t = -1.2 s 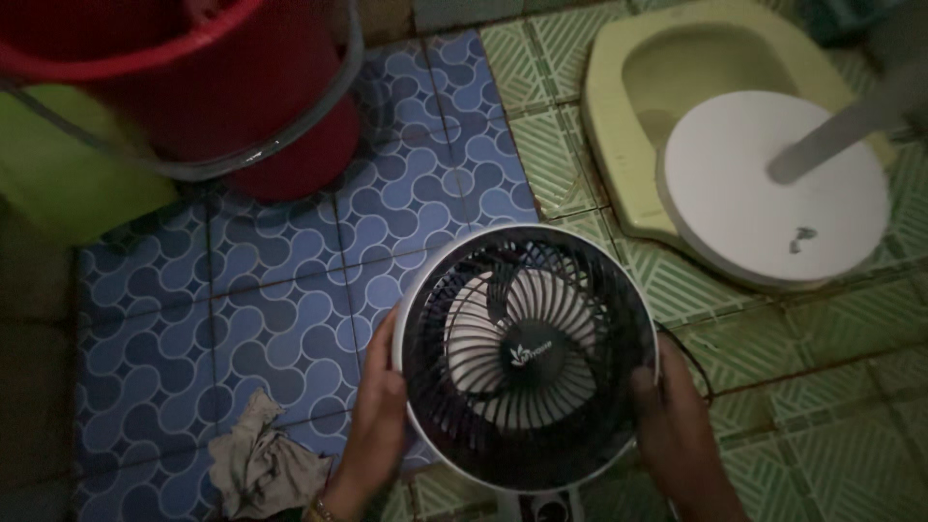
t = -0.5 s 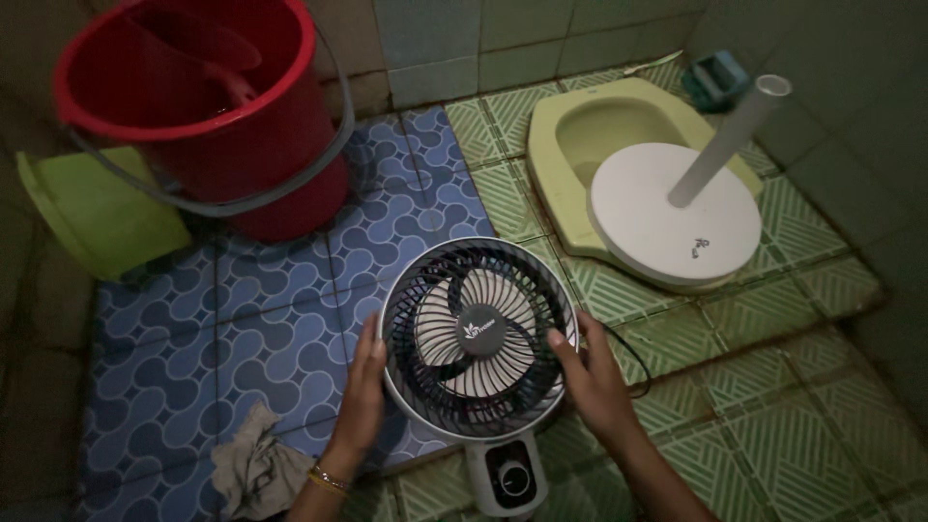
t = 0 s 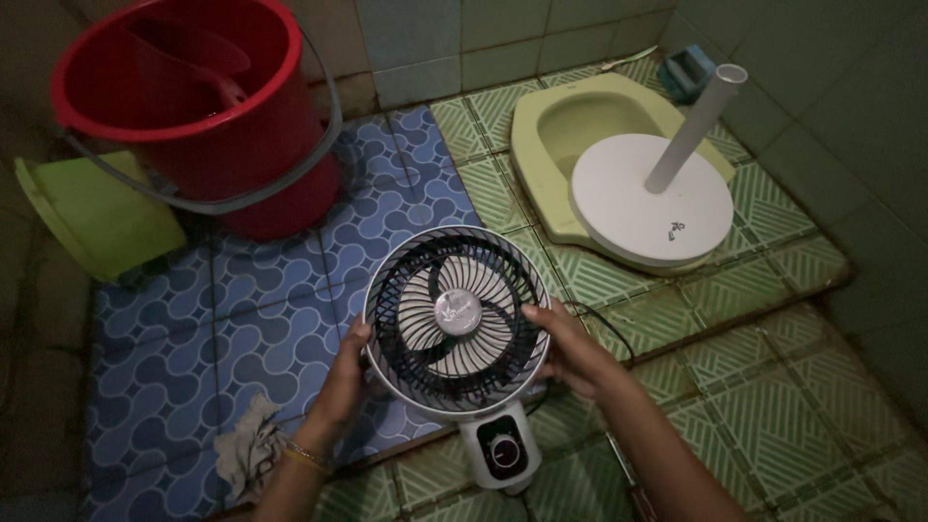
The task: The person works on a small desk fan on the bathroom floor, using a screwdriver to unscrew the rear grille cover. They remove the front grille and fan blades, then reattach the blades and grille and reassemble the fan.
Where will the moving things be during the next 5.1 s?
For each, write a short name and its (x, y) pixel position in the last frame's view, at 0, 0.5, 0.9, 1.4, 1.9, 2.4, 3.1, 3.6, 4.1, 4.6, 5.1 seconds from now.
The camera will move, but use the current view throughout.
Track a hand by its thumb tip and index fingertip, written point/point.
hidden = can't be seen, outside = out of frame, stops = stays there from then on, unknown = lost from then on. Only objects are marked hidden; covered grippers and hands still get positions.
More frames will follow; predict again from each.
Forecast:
small white and black desk fan: (457, 322) (471, 338) (471, 341) (476, 361) (488, 377) (482, 372) (476, 303) (490, 286) (500, 266) (490, 267) (511, 246)
left hand: (363, 327)/(388, 315) (369, 344)/(362, 307) (349, 346)/(346, 298) (325, 362)/(339, 310) (318, 394)/(324, 321) (310, 384)/(326, 318) (366, 330)/(346, 249) (387, 326)/(378, 227) (396, 292)/(403, 196) (378, 285)/(385, 199) (408, 293)/(414, 254)
right hand: (527, 309)/(521, 301) (551, 339)/(539, 310) (567, 347)/(560, 305) (602, 362)/(588, 317) (672, 379)/(618, 325) (666, 383)/(611, 317) (600, 355)/(591, 284) (595, 360)/(607, 275) (598, 351)/(620, 267) (573, 356)/(613, 271) (589, 333)/(624, 262)

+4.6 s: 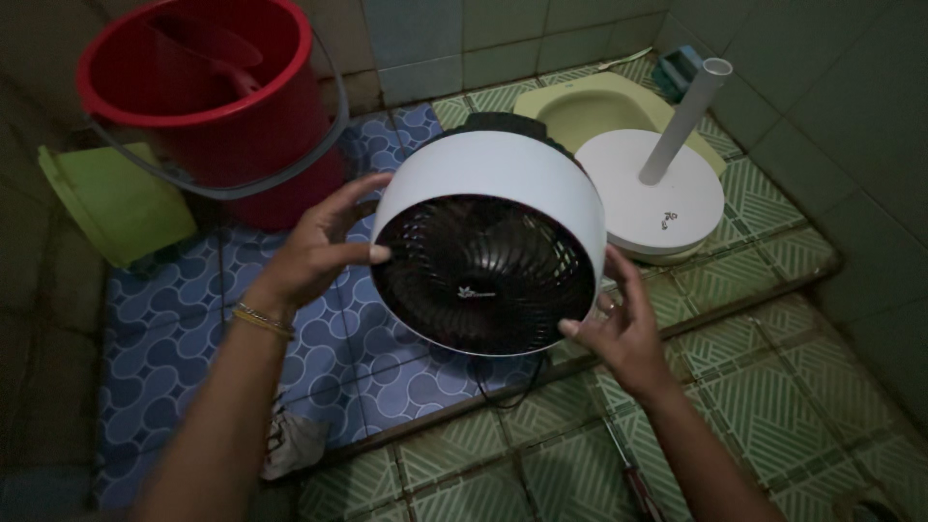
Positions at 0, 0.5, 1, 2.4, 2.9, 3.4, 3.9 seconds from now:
small white and black desk fan: (489, 242) (509, 227) (513, 238) (437, 316) (457, 304) (466, 300) (464, 303)
left hand: (384, 256)/(390, 177) (410, 270)/(416, 236) (408, 277)/(416, 235) (342, 309)/(401, 296) (358, 295)/(354, 279) (360, 304)/(405, 298) (391, 309)/(428, 302)
right hand: (567, 328)/(605, 248) (583, 307)/(616, 242) (585, 326)/(629, 254) (542, 359)/(529, 286) (580, 364)/(552, 284) (549, 350)/(570, 273) (498, 342)/(551, 255)

